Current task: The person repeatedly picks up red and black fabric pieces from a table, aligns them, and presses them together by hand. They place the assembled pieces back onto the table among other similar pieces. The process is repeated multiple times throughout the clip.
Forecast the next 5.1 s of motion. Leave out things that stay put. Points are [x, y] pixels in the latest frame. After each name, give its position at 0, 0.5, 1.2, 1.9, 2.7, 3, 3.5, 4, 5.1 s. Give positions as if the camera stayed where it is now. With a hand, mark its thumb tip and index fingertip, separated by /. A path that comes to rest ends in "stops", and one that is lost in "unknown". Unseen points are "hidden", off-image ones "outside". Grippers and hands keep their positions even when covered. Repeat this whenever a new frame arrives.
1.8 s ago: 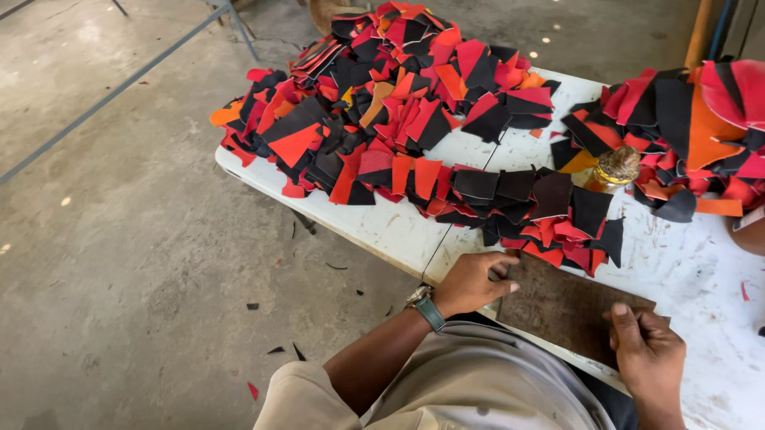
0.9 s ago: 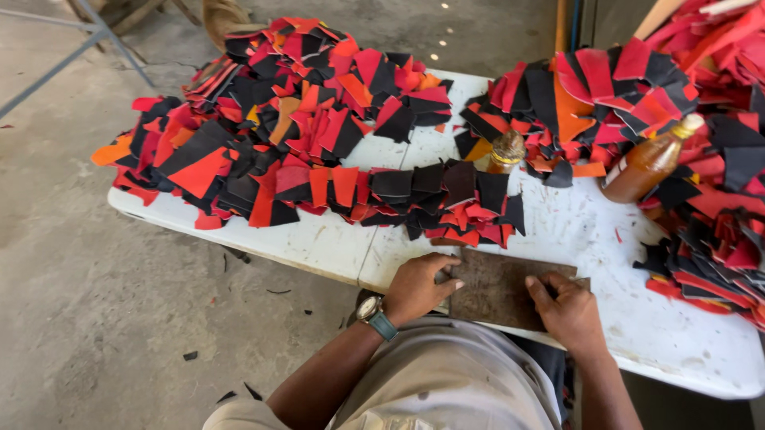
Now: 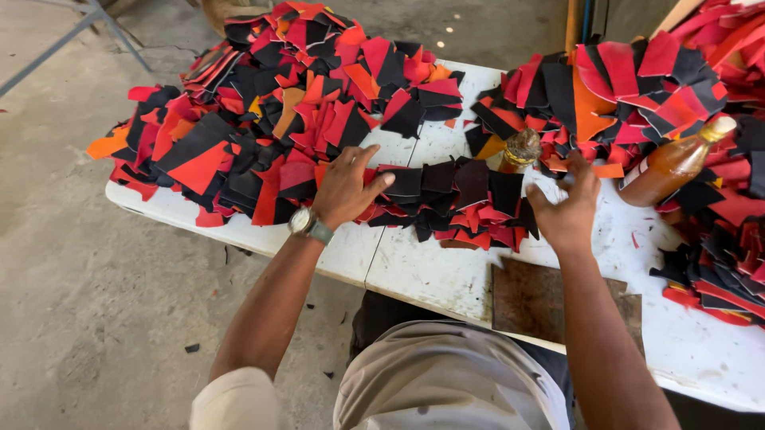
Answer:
brown rectangular board: [552, 305] [552, 305] [552, 305] [552, 305] [552, 305] [552, 305] [552, 305] [552, 305] [515, 300]
small crusty glue jar: [518, 153] [540, 144] [632, 198] [620, 201] stops
crimson and black fabric piece: [298, 178] [298, 178] [298, 178] [298, 178] [298, 178] [298, 178] [298, 178] [347, 190] [410, 226]
black fabric piece with orange-red stripe: [273, 197] [273, 197] [273, 197] [307, 210] [233, 175] [235, 173] [249, 183] stops
left hand: [392, 180]/[377, 146] [407, 186]/[396, 167] [436, 197]/[423, 178] [313, 228]/[288, 221] [223, 181]/[198, 179] [275, 179]/[255, 170] [379, 209]/[355, 185] [351, 170]/[345, 175] [354, 224]/[369, 215]
right hand: [529, 183]/[575, 146] [526, 146]/[554, 125] [609, 200]/[637, 189] unknown

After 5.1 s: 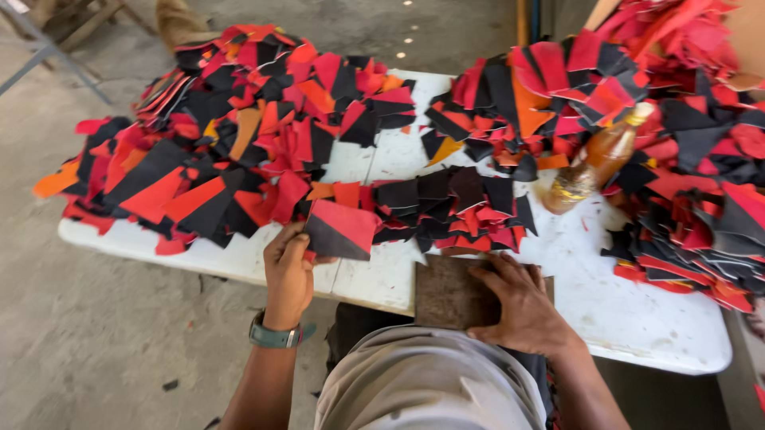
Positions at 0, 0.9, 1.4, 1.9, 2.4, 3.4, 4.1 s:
brown rectangular board: [466, 294] [484, 287] [484, 287] [484, 287] [491, 299] [500, 289] [527, 292]
crimson and black fabric piece: [341, 229] [495, 283] [472, 311] [473, 288] [584, 280] [537, 268] [487, 245]
narrow orange-red fabric strip: hidden [464, 280] [466, 265] [507, 268] [631, 277] [583, 259] [533, 239]
left hand: [305, 235]/[320, 226] [454, 270]/[470, 265] [453, 258]/[455, 232] [468, 285]/[476, 274] [422, 313]/[445, 308] [442, 244]/[456, 246] [475, 249]/[477, 225]
right hand: [477, 336]/[475, 266] [507, 290]/[503, 273] [489, 290]/[478, 272] [523, 287]/[513, 281] [640, 299]/[624, 278] [600, 277]/[568, 240] [540, 257]/[535, 248]

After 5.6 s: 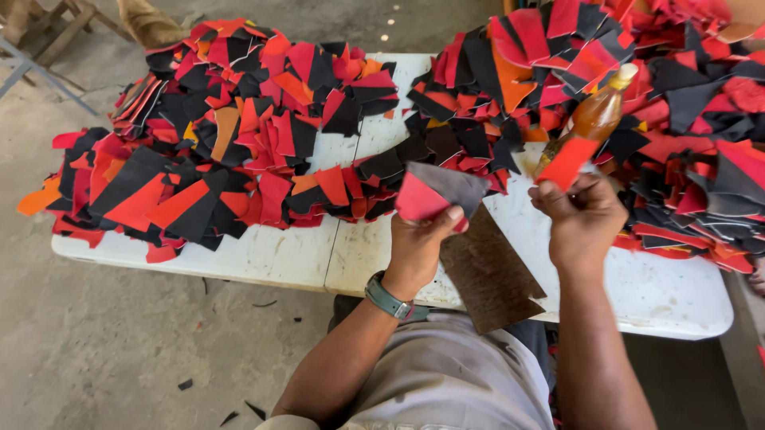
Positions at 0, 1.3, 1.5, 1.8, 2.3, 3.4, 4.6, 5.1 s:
crimson and black fabric piece: [439, 193] [434, 201] [433, 202] [432, 212] [441, 199] [444, 248] [463, 263] [468, 267]
narrow orange-red fabric strip: [567, 164] [492, 200] [490, 201] [491, 206] [500, 216] [489, 245] [502, 250] [506, 250]
left hand: [455, 208]/[451, 192] [460, 225]/[455, 208] [456, 227]/[451, 208] [460, 230]/[454, 212] [464, 221]/[460, 201] [465, 251]/[467, 232] [480, 240]/[475, 243] [486, 238]/[474, 239]
right hand: [537, 186]/[548, 188] [481, 229]/[485, 222] [482, 230]/[485, 223] [480, 232]/[486, 225] [493, 227]/[495, 217] [496, 250]/[495, 232] [502, 236]/[496, 230] [505, 234]/[502, 229]

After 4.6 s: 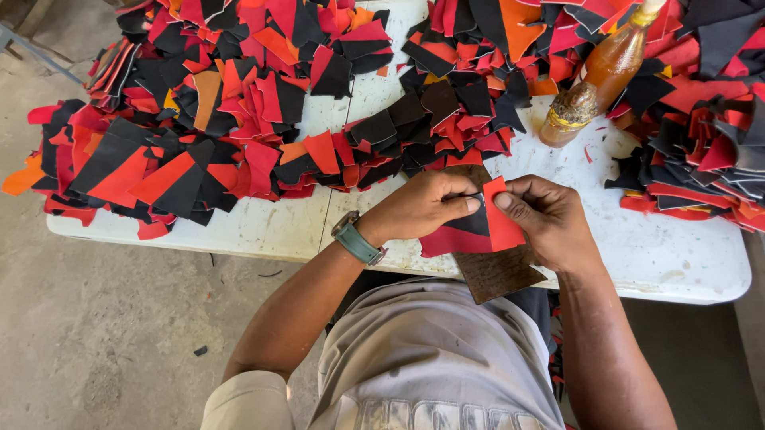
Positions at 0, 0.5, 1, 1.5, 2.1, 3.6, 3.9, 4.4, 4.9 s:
crimson and black fabric piece: [460, 229] [465, 234] [470, 232] [457, 274] [459, 215] [464, 217] [465, 219] [466, 219] [453, 227]
narrow orange-red fabric strip: [502, 215] [506, 214] [504, 213] [481, 220] [488, 213] stops
left hand: [478, 205]/[473, 208] [484, 202]/[471, 204] [487, 203]/[474, 201] [476, 231]/[464, 232] [460, 210]/[459, 190] [465, 227]/[466, 199] [465, 228]/[461, 195] [464, 226]/[459, 197] [461, 216]/[459, 199]
right hand: [502, 200]/[497, 193] [506, 197]/[502, 192] [506, 195]/[499, 194] [486, 228]/[490, 218] [500, 416]/[496, 402] [503, 182]/[498, 177] [485, 190]/[494, 181] [483, 202]/[487, 185] [504, 201]/[502, 197]

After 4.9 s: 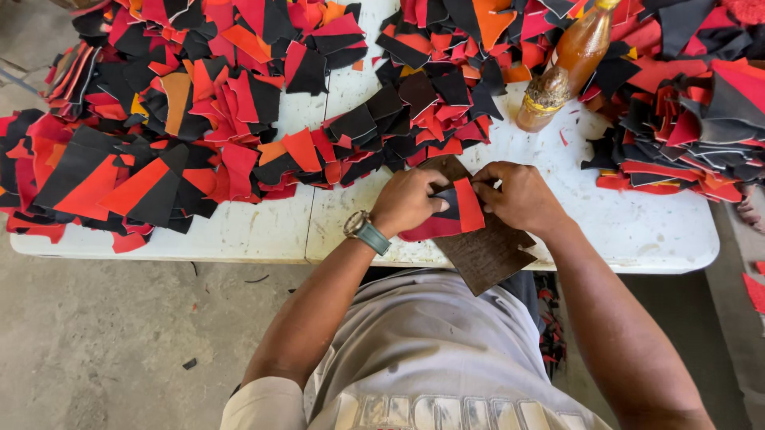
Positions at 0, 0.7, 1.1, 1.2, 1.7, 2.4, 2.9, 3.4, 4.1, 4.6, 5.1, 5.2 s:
brown rectangular board: [480, 239] [480, 239] [483, 246] [489, 241] [513, 239] [518, 241] [508, 200] [534, 205] [458, 227] [415, 237] [429, 235] [429, 235]
crimson and black fabric piece: [436, 216] [437, 231] [445, 233] [450, 239] [473, 236] [474, 236] [367, 165] [97, 168] [111, 175] stops
narrow orange-red fabric strip: [469, 204] [456, 180] [460, 196] [463, 201] [485, 197] [484, 196] [400, 128] [116, 137] [124, 147] stops
black and orange fabric piece: [275, 164] [275, 164] [275, 164] [275, 164] [275, 164] [275, 164] [275, 164] [275, 164] [275, 164] [305, 158] [308, 170] [307, 169]
left hand: [443, 205]/[441, 188] [445, 197]/[445, 186] [435, 215]/[434, 205] [440, 219]/[439, 209] [459, 215]/[449, 201] [463, 215]/[451, 199] [338, 182]/[340, 175] [72, 160]/[46, 142] [220, 132]/[212, 124] [319, 151]/[295, 147] [315, 160]/[298, 150] [313, 158]/[298, 152]
right hand: [484, 187]/[483, 184] [467, 191]/[473, 184] [490, 238]/[507, 210] [498, 227]/[500, 206] [525, 210]/[509, 199] [524, 213]/[513, 194] [530, 192]/[530, 178] [565, 190]/[563, 181] [489, 208]/[492, 192] [447, 215]/[446, 197] [352, 202]/[324, 168] [351, 195]/[315, 156]

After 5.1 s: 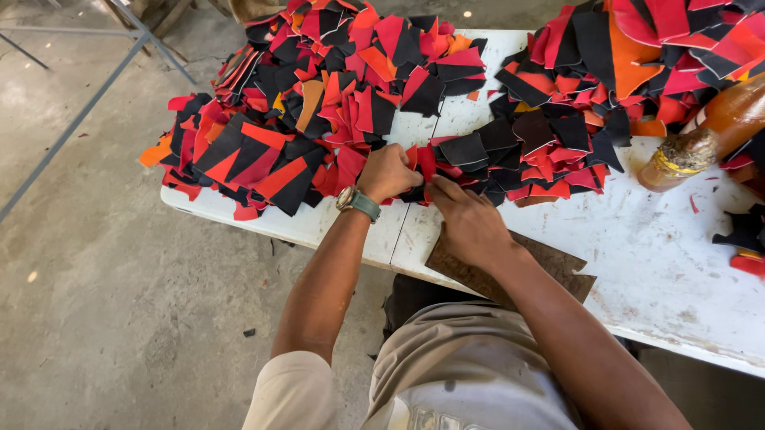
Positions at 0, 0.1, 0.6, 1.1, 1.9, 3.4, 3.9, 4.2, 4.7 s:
black and orange fabric piece: [409, 185] [408, 184] [412, 190] [409, 186] [398, 172] [581, 269] [566, 251] [573, 249] [557, 214]
wide orange-red fabric piece: [410, 158] [409, 157] [413, 161] [414, 159] hidden [623, 227] [610, 207] [615, 204] [619, 187]
left hand: [419, 177]/[405, 165] [418, 175]/[405, 167] [425, 184]/[403, 183] [419, 182]/[403, 177] [408, 157]/[399, 157] [561, 273]/[548, 233] [559, 247]/[551, 247] [564, 248]/[558, 247] [530, 216]/[559, 206]
right hand: [449, 223]/[430, 186] [448, 216]/[423, 174] [446, 218]/[428, 187] [447, 224]/[434, 181] [440, 212]/[427, 183] [618, 259]/[618, 204] [725, 176]/[630, 168] [729, 175]/[637, 170] [621, 204]/[609, 192]

